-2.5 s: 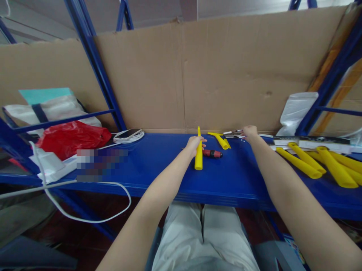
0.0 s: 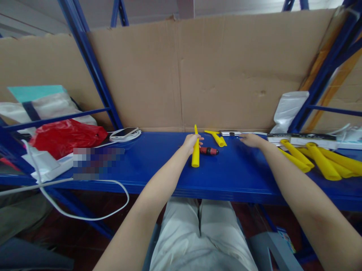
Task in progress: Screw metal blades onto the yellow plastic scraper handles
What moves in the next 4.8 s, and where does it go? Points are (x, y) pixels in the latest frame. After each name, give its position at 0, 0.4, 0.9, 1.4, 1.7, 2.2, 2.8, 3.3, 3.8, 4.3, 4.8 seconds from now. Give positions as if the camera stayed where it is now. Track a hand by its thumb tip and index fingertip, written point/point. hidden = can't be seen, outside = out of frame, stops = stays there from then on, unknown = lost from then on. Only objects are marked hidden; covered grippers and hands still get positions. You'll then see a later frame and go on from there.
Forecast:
red and black screwdriver: (206, 151) (206, 151) (206, 151) (206, 151) (206, 151) (209, 147) (223, 129) (222, 127) (222, 127) (224, 127) (226, 130)
right hand: (238, 139)/(235, 138) (226, 142)/(220, 143) (225, 143)/(220, 142) (225, 144)/(219, 143) (220, 139)/(216, 139) (211, 149)/(215, 151) (230, 121)/(231, 124) (231, 119)/(231, 122) (231, 119)/(231, 122) (233, 119)/(236, 123) (236, 120)/(238, 124)

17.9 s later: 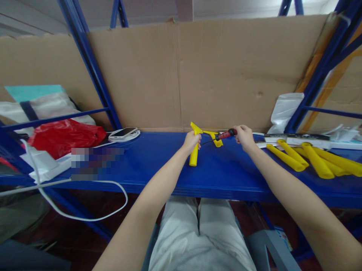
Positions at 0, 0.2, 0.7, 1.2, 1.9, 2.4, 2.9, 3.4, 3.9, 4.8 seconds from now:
yellow plastic scraper handle: (195, 145) (196, 145) (200, 148) (203, 149) (201, 149) (202, 149) (203, 147) (202, 147) (201, 148) (194, 146)
red and black screwdriver: (222, 136) (210, 141) (210, 148) (210, 148) (210, 148) (210, 148) (210, 148) (210, 148) (210, 148) (206, 147)
left hand: (200, 139)/(200, 137) (202, 139)/(201, 137) (208, 143)/(209, 140) (212, 145)/(213, 142) (209, 145)/(209, 142) (210, 145)/(209, 142) (211, 138)/(210, 135) (208, 137)/(209, 135) (208, 139)/(209, 136) (198, 142)/(194, 133)
right hand: (233, 126)/(234, 129) (218, 137)/(221, 139) (213, 137)/(214, 135) (216, 137)/(217, 137) (239, 139)/(236, 138) (238, 136)/(238, 133) (218, 125)/(208, 131) (224, 127)/(214, 130) (242, 131)/(235, 136) (209, 153)/(209, 148)

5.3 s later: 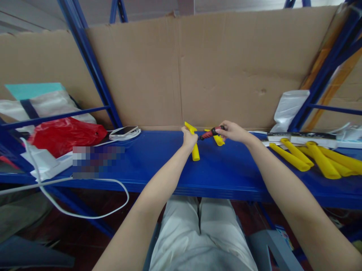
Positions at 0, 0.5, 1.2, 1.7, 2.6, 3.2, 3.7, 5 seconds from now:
red and black screwdriver: (209, 134) (221, 121) (220, 121) (222, 120) (221, 121) (221, 122) stops
left hand: (197, 137)/(189, 127) (201, 141)/(194, 132) (203, 143)/(198, 135) (204, 142)/(199, 133) (201, 140)/(196, 130) stops
right hand: (214, 132)/(219, 130) (229, 109)/(232, 111) (230, 109)/(233, 112) (234, 107)/(235, 111) (231, 110)/(234, 116) stops

